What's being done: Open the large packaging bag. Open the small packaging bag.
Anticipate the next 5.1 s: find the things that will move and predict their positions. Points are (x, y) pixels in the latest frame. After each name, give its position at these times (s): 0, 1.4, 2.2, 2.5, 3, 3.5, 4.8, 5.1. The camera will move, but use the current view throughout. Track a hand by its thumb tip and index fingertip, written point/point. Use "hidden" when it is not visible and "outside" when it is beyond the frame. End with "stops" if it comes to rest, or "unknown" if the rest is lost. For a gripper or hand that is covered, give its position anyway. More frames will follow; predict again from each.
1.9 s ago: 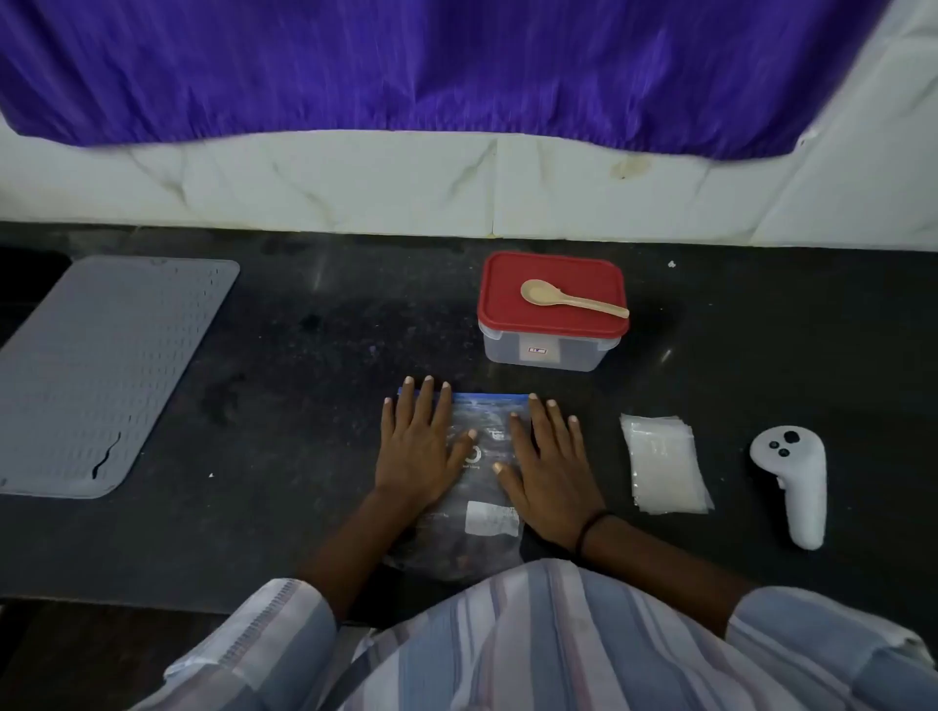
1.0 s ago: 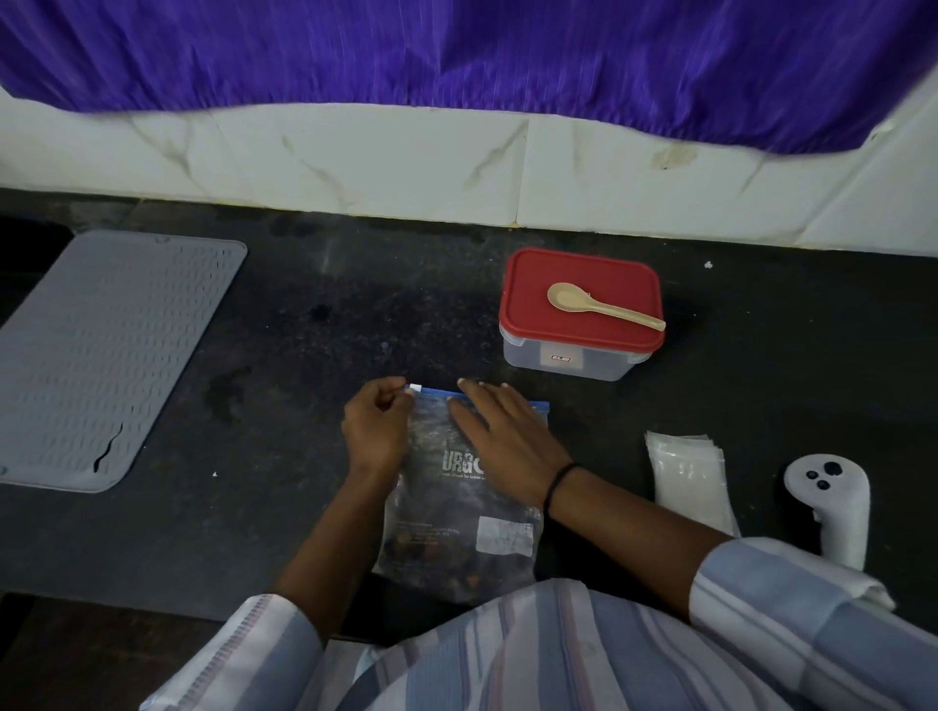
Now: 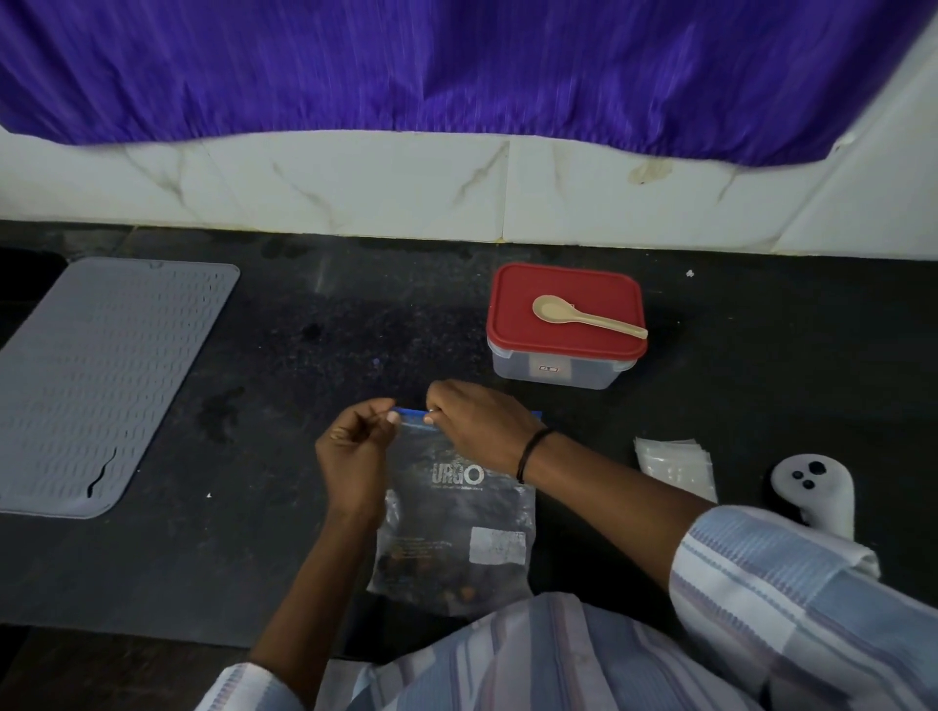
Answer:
large clear zip bag with blue zipper: (457, 510) (455, 533) (457, 471) (484, 491) (471, 508) (487, 511) (485, 491) (488, 488)
left hand: (395, 418)/(393, 404) (471, 449)/(470, 467) (446, 370)/(453, 420) (446, 403)/(488, 434) (449, 432)/(505, 467) (499, 486)/(466, 450) (461, 468)/(457, 452) (473, 465)/(471, 437)
right hand: (431, 411)/(442, 414) (496, 453)/(488, 444) (503, 407)/(511, 371) (508, 423)/(495, 425) (493, 439)/(485, 439) (513, 443)/(497, 438) (507, 464)/(492, 449) (507, 515)/(503, 513)

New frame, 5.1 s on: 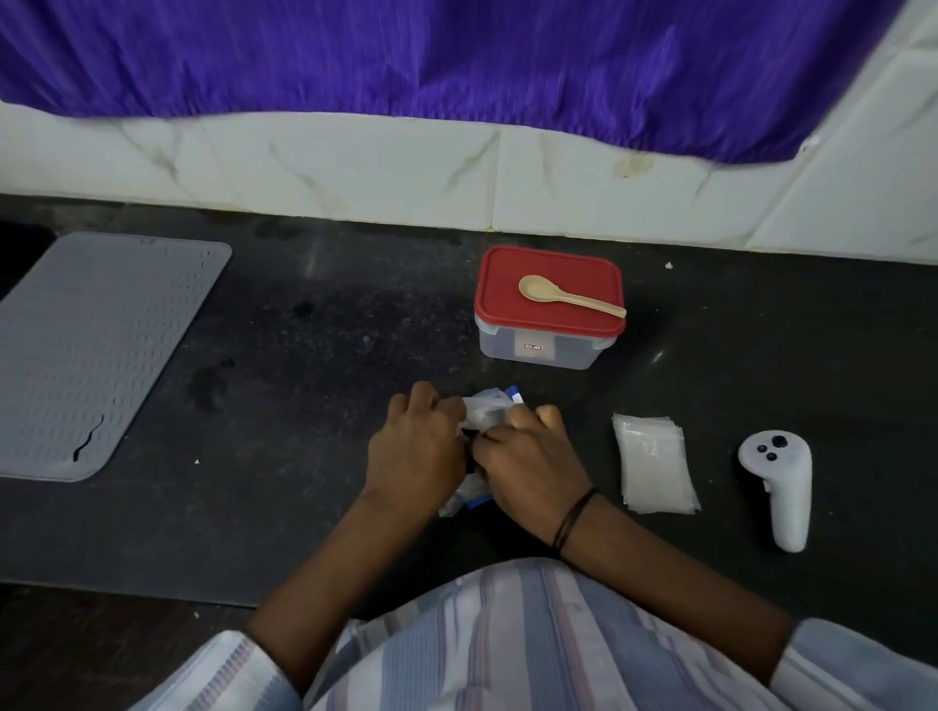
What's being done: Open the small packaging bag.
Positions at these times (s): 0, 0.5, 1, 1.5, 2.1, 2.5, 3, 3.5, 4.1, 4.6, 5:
large clear zip bag with blue zipper: (472, 452) (477, 472) (479, 470) (478, 464) (492, 459) (511, 462) (511, 478) stops
small clear zip bag: hidden hidden hidden hidden hidden (646, 461) (660, 460) (633, 437) (585, 417) (545, 383) (541, 386)
left hand: (458, 430)/(457, 404) (438, 457)/(458, 425) (436, 446)/(465, 427) (442, 453)/(469, 401) (457, 442)/(470, 402) (478, 401)/(486, 387) (561, 400)/(563, 402) (599, 390)/(606, 393) (572, 405)/(575, 410) (532, 374)/(499, 390) (543, 379)/(509, 392)
right hand: (490, 479)/(486, 476) (488, 508)/(480, 435) (501, 477)/(496, 466) (514, 479)/(484, 475) (508, 441)/(500, 428) (655, 454)/(672, 426) (673, 458)/(687, 445) (650, 414)/(647, 400) (578, 403)/(592, 400) (567, 411)/(552, 411) (539, 412)/(525, 408)

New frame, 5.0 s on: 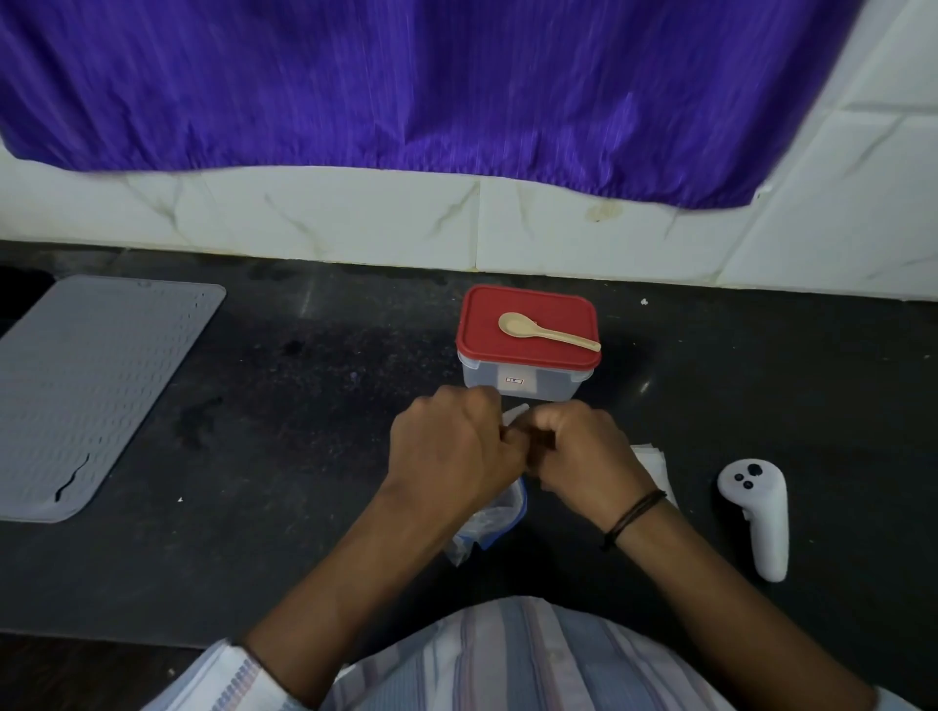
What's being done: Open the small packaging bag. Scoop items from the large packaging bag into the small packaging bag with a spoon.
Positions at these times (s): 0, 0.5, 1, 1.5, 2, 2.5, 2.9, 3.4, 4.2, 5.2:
beige wooden spoon: (545, 333) (545, 333) (545, 333) (545, 333) (545, 331) (497, 473) (490, 473) (483, 483) (482, 481) (471, 465)
small clear zip bag: (516, 418) (491, 443) (478, 443) (454, 422) (412, 429) (405, 453) (406, 460) (400, 462) (397, 462) (448, 461)
left hand: (516, 411)/(485, 424) (527, 486)/(510, 374) (511, 462)/(505, 406) (495, 433)/(472, 388) (448, 437)/(420, 406) (441, 464)/(413, 436) (437, 475)/(418, 448) (429, 484)/(424, 459) (434, 473)/(417, 449) (470, 465)/(452, 435)
right hand: (515, 442)/(502, 439) (500, 442)/(510, 462) (481, 431)/(484, 459) (517, 353)/(505, 352) (583, 337)/(581, 347) (518, 473)/(511, 482) (501, 471)/(504, 485) (496, 480)/(489, 487) (516, 476)/(495, 480) (505, 473)/(481, 467)

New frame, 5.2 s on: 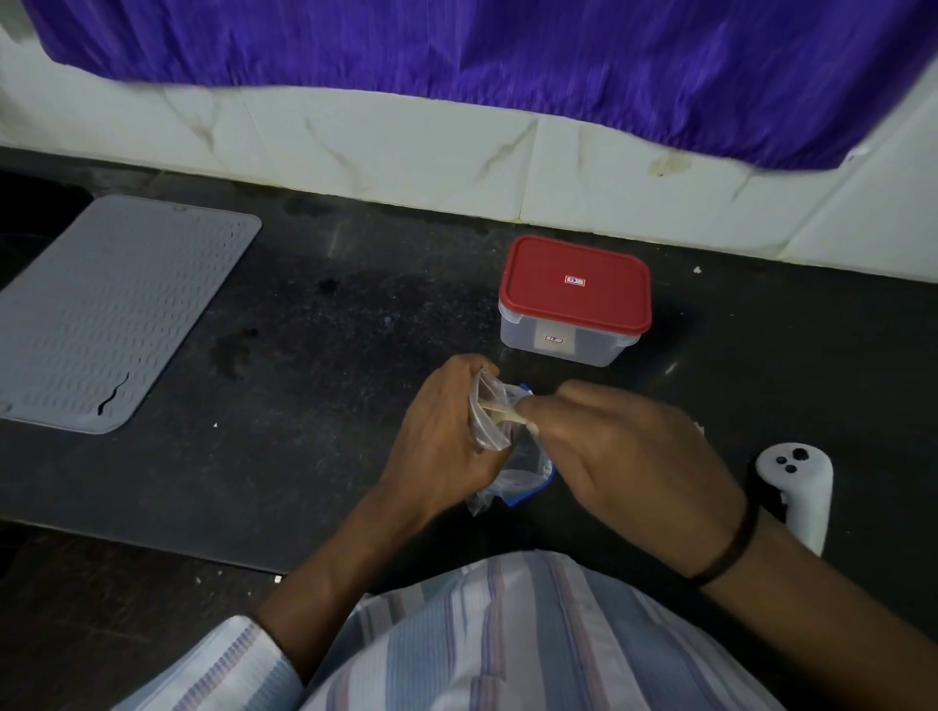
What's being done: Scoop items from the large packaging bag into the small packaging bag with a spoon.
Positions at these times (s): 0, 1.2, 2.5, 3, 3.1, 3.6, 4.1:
beige wooden spoon: (517, 418) (525, 446) (506, 409) (540, 438) (533, 438) (528, 445) (548, 444)
small clear zip bag: (490, 412) (441, 409) (486, 410) (458, 407) (452, 408) (443, 406) (442, 405)
left hand: (511, 418)/(496, 386) (475, 428)/(460, 403) (514, 420)/(495, 385) (495, 419)/(463, 392) (485, 422)/(459, 395) (477, 429)/(462, 403) (490, 406)/(456, 388)
right hand: (556, 429)/(529, 420) (538, 440)/(528, 449) (560, 414)/(532, 410) (555, 434)/(554, 445) (543, 433)/(545, 446) (542, 435)/(533, 449) (586, 439)/(567, 447)

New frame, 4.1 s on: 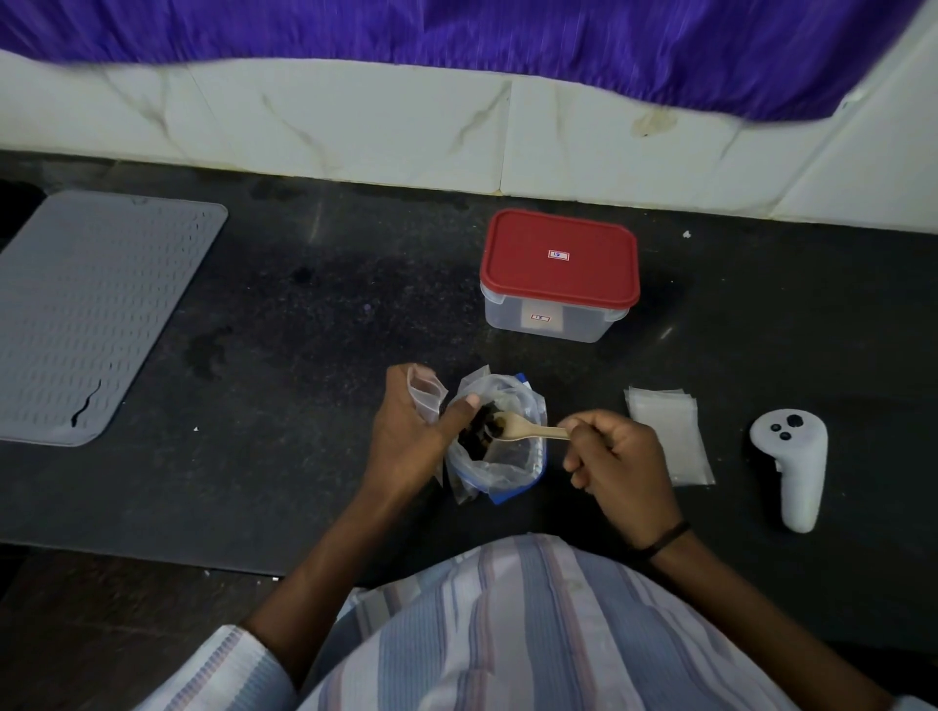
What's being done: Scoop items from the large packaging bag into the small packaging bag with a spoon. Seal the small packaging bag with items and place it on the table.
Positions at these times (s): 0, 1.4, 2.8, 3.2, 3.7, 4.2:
beige wooden spoon: (536, 430) (514, 427) (520, 457) stops
small clear zip bag: (425, 396) (425, 386) (647, 397) (711, 353) (689, 353) (705, 354)
left hand: (475, 394)/(439, 377) (444, 387)/(431, 338) (629, 348)/(628, 378) (625, 347)/(630, 360) (634, 389)/(636, 393) (650, 423)/(640, 405)
right hand: (575, 422)/(556, 431) (551, 455)/(531, 436) (688, 356)/(672, 364) (759, 322)/(741, 335) (722, 327)/(732, 332) (682, 412)/(690, 407)

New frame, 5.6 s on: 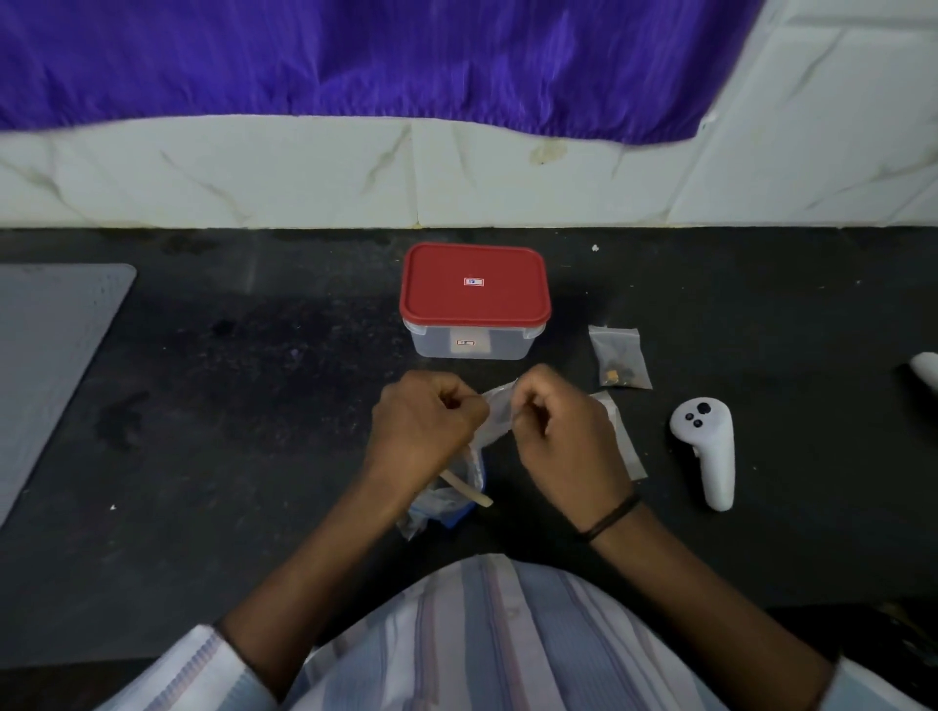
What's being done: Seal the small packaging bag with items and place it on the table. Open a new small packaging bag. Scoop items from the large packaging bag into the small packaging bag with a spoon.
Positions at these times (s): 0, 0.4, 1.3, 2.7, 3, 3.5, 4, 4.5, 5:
beige wooden spoon: (456, 482) (456, 482) (456, 482) (439, 451) (432, 455) (435, 461) (448, 454) (470, 430) (390, 459)
small clear zip bag: (494, 413) (479, 387) (395, 402) (367, 438) (362, 437) (370, 446) (359, 447) (375, 452) (383, 459)
left hand: (474, 401)/(482, 415) (467, 400)/(457, 418) (421, 413)/(410, 376) (409, 449)/(368, 419) (390, 438)/(374, 412) (406, 457)/(380, 429) (394, 451)/(373, 424) (415, 456)/(379, 418) (421, 471)/(391, 416)
right hand: (523, 411)/(515, 412) (486, 405)/(483, 408) (418, 392)/(408, 400) (447, 446)/(445, 447) (459, 482)/(452, 466) (447, 445)/(444, 464) (485, 441)/(468, 450) (528, 412)/(502, 422) (427, 472)/(408, 473)

